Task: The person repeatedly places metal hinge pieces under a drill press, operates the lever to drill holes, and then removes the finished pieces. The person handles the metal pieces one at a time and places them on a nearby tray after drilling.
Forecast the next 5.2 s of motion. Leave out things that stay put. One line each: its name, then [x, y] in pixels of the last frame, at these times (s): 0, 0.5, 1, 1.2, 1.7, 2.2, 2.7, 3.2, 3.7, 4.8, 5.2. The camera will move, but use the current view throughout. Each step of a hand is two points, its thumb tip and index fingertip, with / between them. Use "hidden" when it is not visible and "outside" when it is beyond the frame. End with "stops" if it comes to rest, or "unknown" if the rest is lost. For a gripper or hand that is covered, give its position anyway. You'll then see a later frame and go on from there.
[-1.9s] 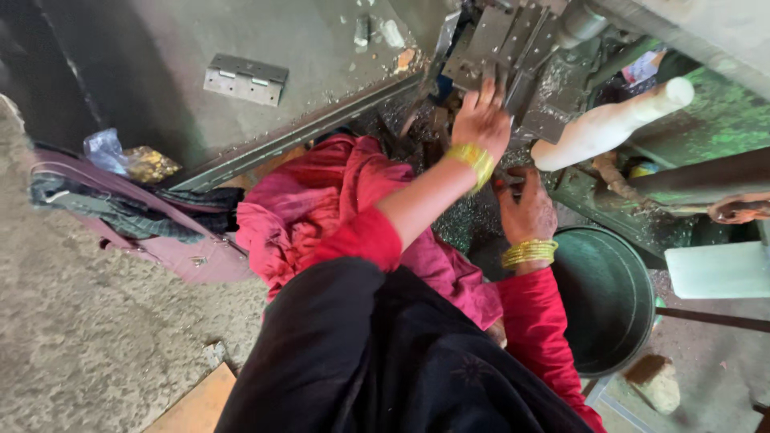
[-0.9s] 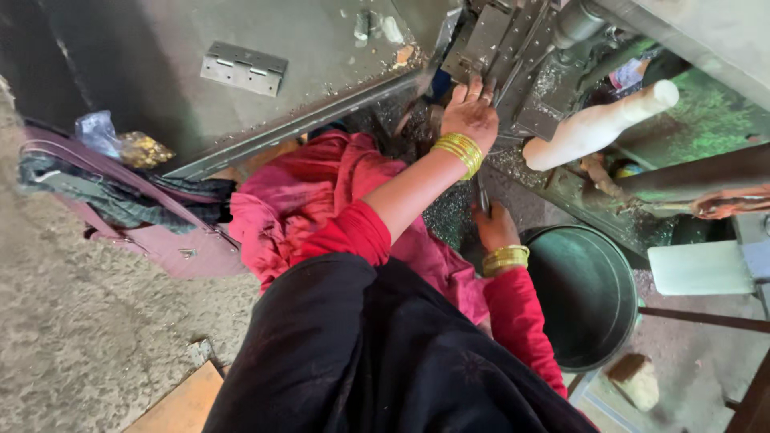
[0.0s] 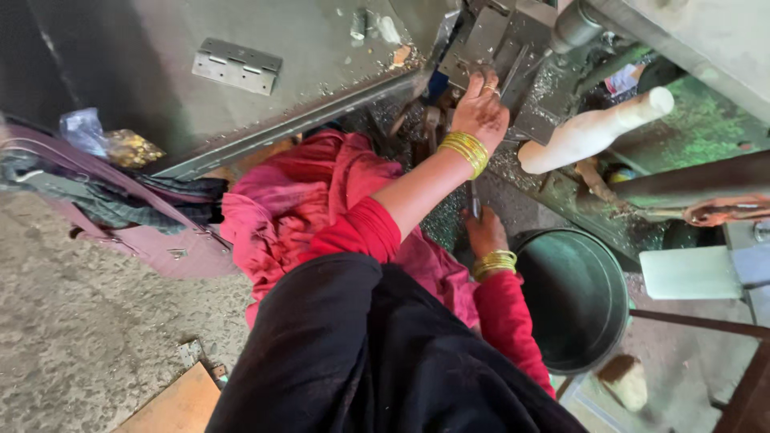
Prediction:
steel butt hinge: [514, 72] [515, 64] [508, 65] [508, 59] [516, 49] [516, 40] [518, 40] [517, 32] [527, 34] [519, 35] [483, 106]
bent metal lever handle: [474, 200] [479, 199] [479, 198] [466, 206] [465, 210] [464, 211] [466, 202] [462, 206] [463, 208] [468, 209] [488, 187]
left hand: [493, 118]/[483, 117] [499, 112]/[494, 108] [487, 111]/[479, 113] [486, 113]/[477, 120] [503, 92]/[497, 88] [507, 84]/[504, 74] [516, 72]/[508, 64] [512, 68]/[507, 55] [510, 61]/[504, 51] [502, 74]/[504, 59] [468, 129]/[481, 118]
right hand: [461, 213]/[472, 220] [471, 212]/[472, 212] [468, 210]/[481, 215] [455, 216]/[465, 224] [456, 218]/[465, 223] [454, 222]/[459, 226] [454, 215]/[469, 224] [453, 216]/[466, 225] [452, 219]/[464, 224] [459, 216]/[475, 219] [506, 175]/[520, 161]

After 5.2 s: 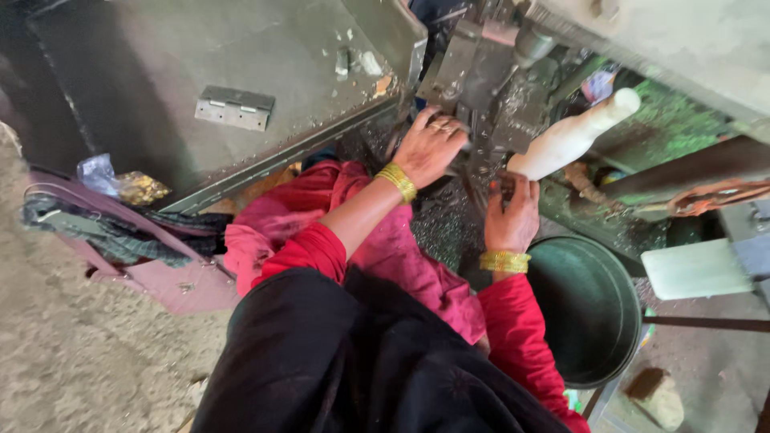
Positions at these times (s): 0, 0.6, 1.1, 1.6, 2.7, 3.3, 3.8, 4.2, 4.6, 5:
steel butt hinge: [235, 108] [235, 108] [235, 108] [235, 108] [235, 108] [235, 108] [278, 122] [305, 112] [337, 91] [341, 89]
steel butt hinge: [463, 123] [489, 126] [478, 113] [478, 100] [495, 61] stops
bent metal lever handle: [479, 198] [481, 213] [479, 217] [460, 229] [477, 217] [476, 214] [493, 198] [491, 196] [485, 196] [485, 199]
left hand: [455, 146]/[467, 135] [456, 137]/[462, 124] [469, 149]/[463, 146] [464, 128]/[463, 120] [474, 102]/[471, 94] [372, 84]/[374, 83] [267, 107]/[262, 95] [283, 86]/[260, 91] [346, 114]/[329, 79] [348, 115]/[337, 77]
right hand: [495, 185]/[506, 171] [502, 198]/[508, 191] [493, 206]/[500, 198] [449, 236]/[458, 238] [465, 231]/[477, 234] [481, 229]/[491, 217] [509, 185]/[520, 179] [507, 184]/[517, 180] [500, 187]/[506, 183] [500, 190]/[507, 185]

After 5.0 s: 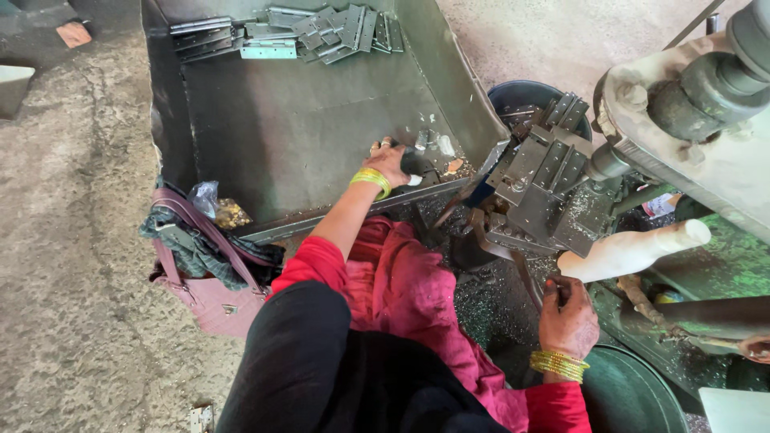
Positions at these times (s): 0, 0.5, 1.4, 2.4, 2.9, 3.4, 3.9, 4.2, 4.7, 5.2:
steel butt hinge: [415, 162] [414, 170] [541, 228] [550, 183] [556, 173] [559, 157] [563, 163] [556, 162] [573, 169] [537, 208]
bent metal lever handle: [532, 289] [533, 291] [522, 299] [497, 317] [501, 315] [504, 316] [497, 313] [512, 306] [537, 295] [528, 285]
left hand: [411, 182]/[407, 148] [395, 179]/[388, 166] [524, 251]/[542, 230] [533, 202]/[533, 199] [544, 202]/[544, 194] [554, 188]/[546, 183] [544, 182]/[541, 167] [545, 197]/[544, 183] [559, 210]/[562, 199] [515, 231]/[510, 224]
right hand: [550, 284]/[557, 281] [552, 286]/[558, 282] [512, 297]/[532, 284] [490, 320]/[503, 327] [488, 318]/[501, 326] [487, 323]/[502, 331] [488, 320]/[502, 326] [511, 316]/[525, 311] [555, 276]/[573, 270] [532, 282]/[546, 274]

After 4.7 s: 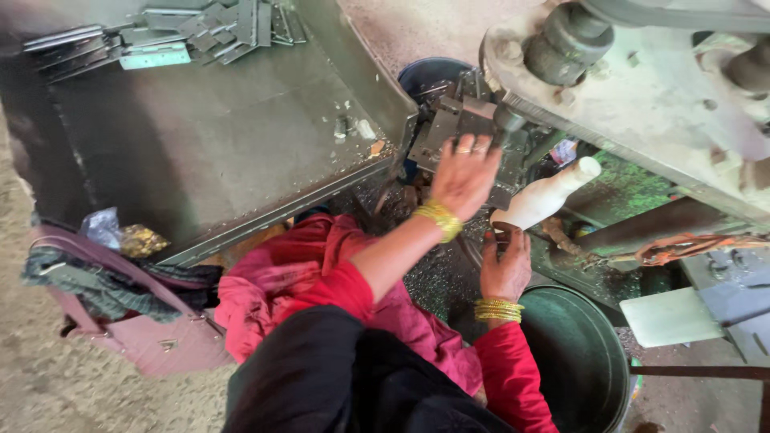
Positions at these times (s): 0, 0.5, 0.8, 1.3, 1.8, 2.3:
steel butt hinge: [479, 130] [458, 176] [469, 165] [470, 156] [477, 141] [480, 131]
bent metal lever handle: [476, 255] [468, 248] [469, 253] [465, 266] [469, 265] [472, 266]
left hand: [481, 172]/[482, 163] [448, 201]/[443, 195] [458, 184]/[457, 172] [459, 182]/[454, 187] [466, 180]/[462, 178] [467, 161]/[462, 150]
right hand: [488, 234]/[503, 225] [471, 244]/[481, 234] [462, 264]/[476, 251] [456, 283]/[470, 286] [463, 287]/[472, 287] [465, 286]/[475, 283]

